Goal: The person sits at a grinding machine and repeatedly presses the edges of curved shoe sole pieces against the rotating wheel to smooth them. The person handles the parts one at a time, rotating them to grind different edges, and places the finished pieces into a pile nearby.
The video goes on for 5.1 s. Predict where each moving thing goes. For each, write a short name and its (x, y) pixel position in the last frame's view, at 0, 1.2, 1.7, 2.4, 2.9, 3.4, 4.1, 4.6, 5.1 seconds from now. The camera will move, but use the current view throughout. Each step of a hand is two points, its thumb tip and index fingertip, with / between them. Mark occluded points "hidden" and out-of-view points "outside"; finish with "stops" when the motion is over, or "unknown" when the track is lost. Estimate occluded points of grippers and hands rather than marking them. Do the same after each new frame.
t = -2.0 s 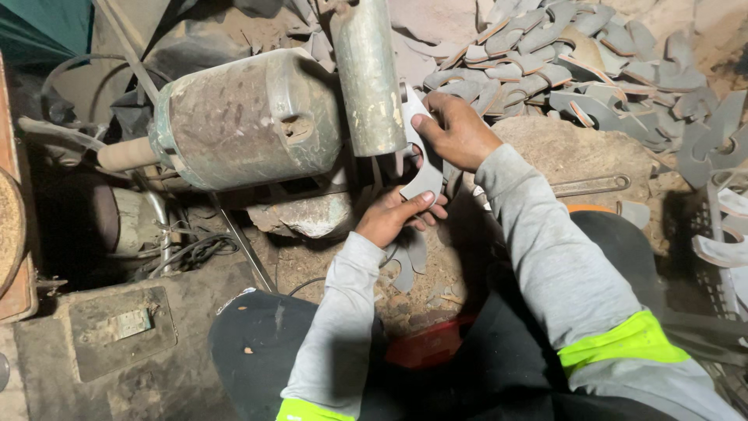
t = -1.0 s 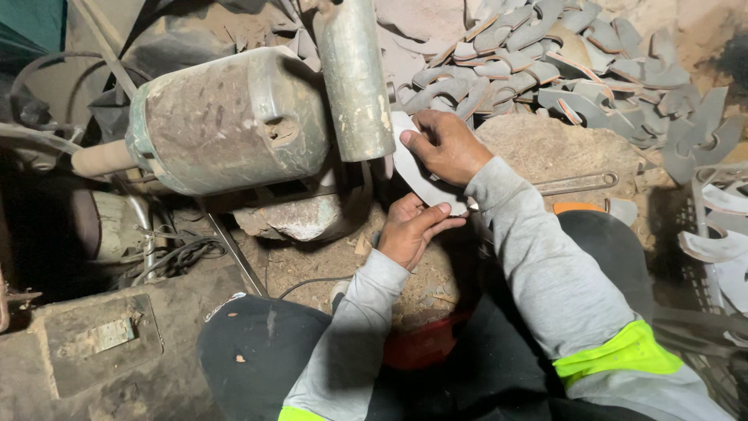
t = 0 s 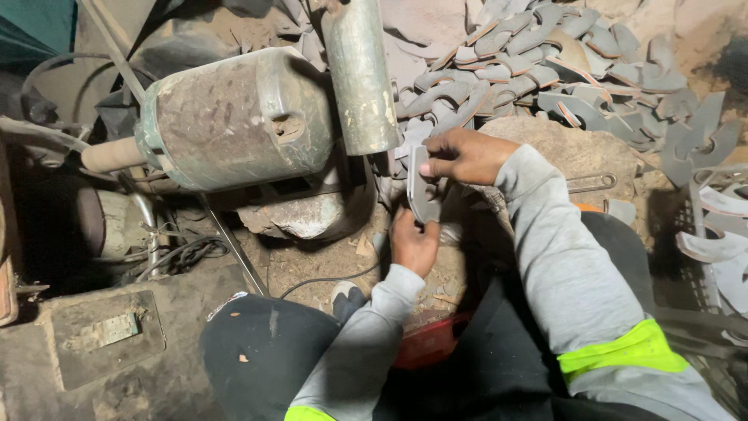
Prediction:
curved grey and white sole piece: (417, 187) (418, 178) (416, 178) (429, 184) (413, 147) (402, 169) (402, 175) (423, 193) (402, 178)
left hand: (435, 215)/(430, 201) (448, 201)/(458, 194) (404, 233)/(402, 209) (439, 225)/(419, 198) (420, 199)/(414, 194) (414, 188)/(408, 170) (417, 202)/(410, 177) (416, 230)/(394, 194) (420, 216)/(408, 182)
right hand: (422, 169)/(422, 166) (403, 138)/(409, 139) (435, 163)/(428, 164) (433, 185)/(429, 183) (424, 165)/(423, 139) (411, 157)/(407, 127) (408, 169)/(406, 140) (432, 212)/(422, 192) (406, 178)/(408, 156)

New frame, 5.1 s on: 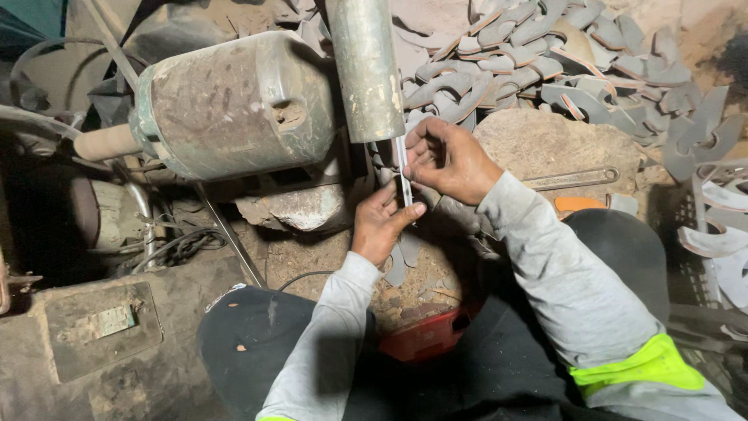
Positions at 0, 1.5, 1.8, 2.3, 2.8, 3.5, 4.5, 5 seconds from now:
curved grey and white sole piece: (403, 170) (406, 171) (427, 180) (414, 142) (405, 161) (423, 178) (437, 186) (415, 148)
left hand: (421, 209)/(409, 175) (429, 225)/(416, 189) (407, 218)/(389, 185) (423, 196)/(411, 172) (417, 192)/(404, 161) (415, 219)/(392, 185) (431, 217)/(424, 188) (426, 203)/(420, 167)
right hand: (408, 170)/(410, 148) (415, 197)/(413, 174) (444, 193)/(424, 169) (424, 160)/(421, 136) (412, 150)/(409, 127) (439, 184)/(420, 152) (446, 169)/(454, 155) (421, 166)/(417, 132)

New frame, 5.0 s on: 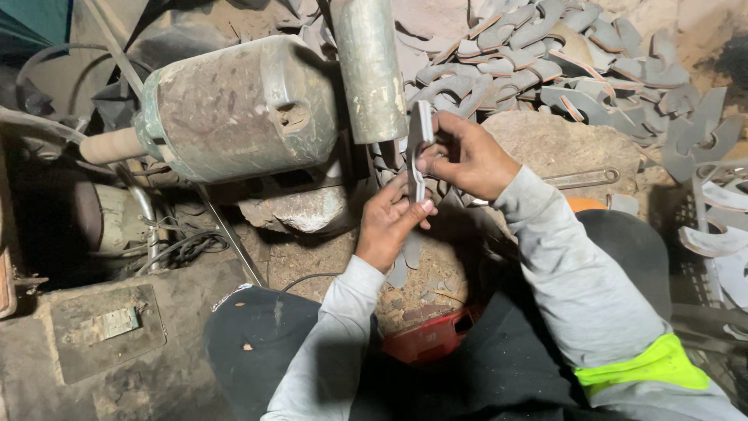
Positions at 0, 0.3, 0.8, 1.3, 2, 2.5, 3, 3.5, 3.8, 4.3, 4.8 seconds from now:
curved grey and white sole piece: (416, 150) (407, 161) (415, 161) (408, 167) (409, 166) (409, 186) (414, 156) (411, 193) (409, 173) (405, 198) (407, 181)
left hand: (427, 204)/(421, 169) (416, 197)/(420, 174) (422, 204)/(412, 171) (415, 200)/(419, 176) (417, 200)/(420, 177) (420, 228)/(420, 205) (420, 207)/(416, 175) (427, 232)/(414, 203) (419, 210)/(421, 190) (420, 233)/(400, 202) (412, 221)/(387, 197)
right hand: (423, 167)/(418, 135) (413, 159)/(414, 140) (422, 168)/(421, 141) (413, 159)/(416, 131) (414, 156)/(419, 129) (412, 189)/(410, 172) (417, 163)/(413, 136) (414, 195)/(412, 176) (411, 163)/(421, 150) (414, 206)/(405, 181) (441, 187)/(432, 163)

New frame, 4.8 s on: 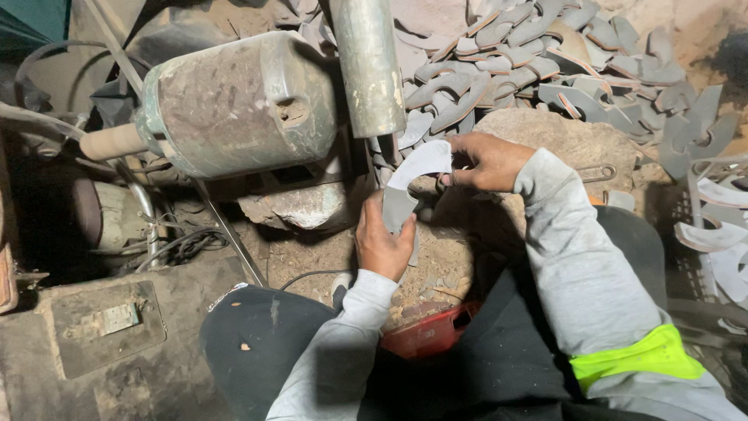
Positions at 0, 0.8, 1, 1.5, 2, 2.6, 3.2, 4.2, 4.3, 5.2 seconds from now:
curved grey and white sole piece: (406, 178) (404, 198) (404, 206) (407, 238) (187, 380) hidden hidden hidden hidden hidden
curved grey sole piece with orange edge: (414, 247) (414, 247) (414, 247) (414, 247) (414, 247) (405, 219) (409, 219) (423, 159) (422, 159) (425, 170)
left hand: (411, 217)/(385, 193) (400, 235)/(381, 210) (370, 223)/(364, 208) (370, 220)/(363, 221) (205, 379)/(187, 388) (240, 402)/(228, 405) (366, 246)/(373, 219) (414, 200)/(421, 209) (410, 200)/(418, 210) (416, 212)/(420, 220)
right hand: (440, 183)/(430, 160) (439, 204)/(419, 188) (449, 191)/(440, 178) (445, 178)/(447, 168) (407, 215)/(411, 203) (393, 245)/(388, 238) (387, 256)/(379, 237) (416, 130)/(422, 138) (415, 128)/(419, 136) (415, 142)/(423, 149)

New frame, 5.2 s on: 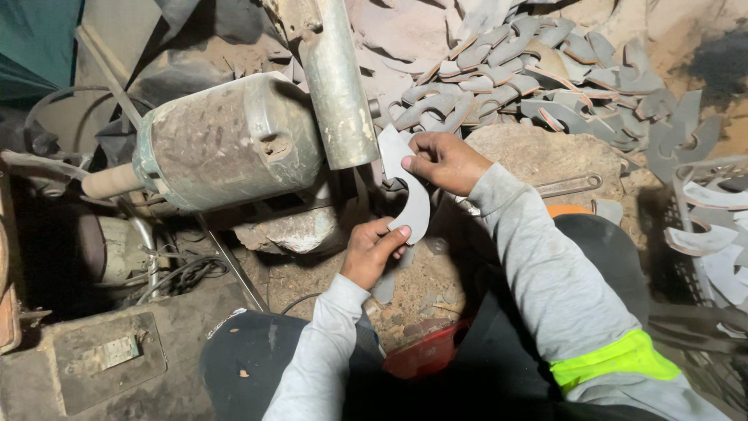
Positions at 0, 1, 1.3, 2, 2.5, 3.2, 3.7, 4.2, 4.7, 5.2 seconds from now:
curved grey sole piece with orange edge: (413, 189) (439, 192) (433, 187) (428, 180) (413, 173) (444, 200) (420, 172) (405, 177) (408, 192) (406, 189)
left hand: (408, 230)/(412, 238) (462, 230)/(461, 234) (475, 215)/(476, 224) (473, 210)/(476, 218) (409, 214)/(418, 217) (474, 232)/(468, 218) (438, 222)/(431, 187) (428, 197)/(443, 195) (434, 216)/(450, 216) (432, 213)/(448, 213)
right hand: (401, 163)/(410, 169) (414, 178)/(416, 182) (409, 169)/(412, 167) (410, 158)/(412, 149) (398, 142)/(395, 144) (427, 186)/(430, 188) (418, 129)/(414, 151) (393, 143)/(397, 149) (398, 161)/(405, 164) (398, 157)/(400, 159)

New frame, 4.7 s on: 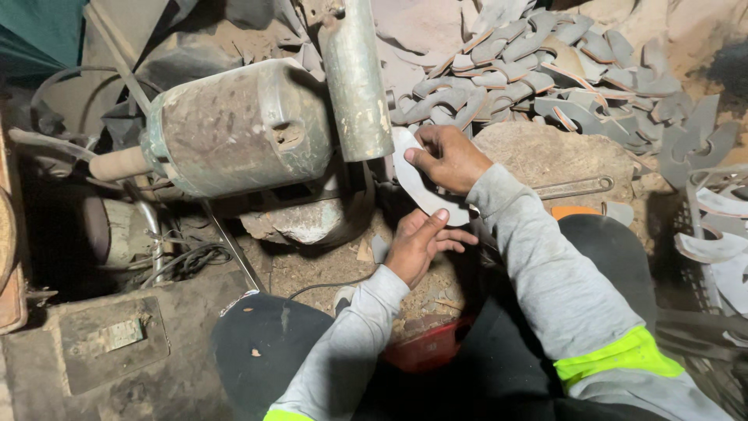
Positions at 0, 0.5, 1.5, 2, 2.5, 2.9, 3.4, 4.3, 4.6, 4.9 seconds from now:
curved grey sole piece with orange edge: (417, 187) (416, 184) (418, 177) (423, 208) (446, 178) (442, 176) (442, 192) (421, 163) (453, 143) (449, 136)
left hand: (442, 212)/(458, 213) (440, 209)/(456, 210) (423, 223)/(424, 205) (423, 218)/(425, 213) (468, 228)/(474, 225) (475, 213)/(483, 224) (452, 245)/(446, 240) (494, 166)/(501, 149) (522, 116)/(525, 94) (512, 110)/(520, 89)
right hand: (408, 155)/(415, 159) (408, 152)/(409, 153) (431, 165)/(428, 162) (436, 217)/(419, 199) (425, 155)/(418, 151) (417, 137)/(414, 135) (441, 170)/(429, 159) (419, 146)/(425, 142) (413, 145)/(424, 141) (408, 142)/(420, 139)

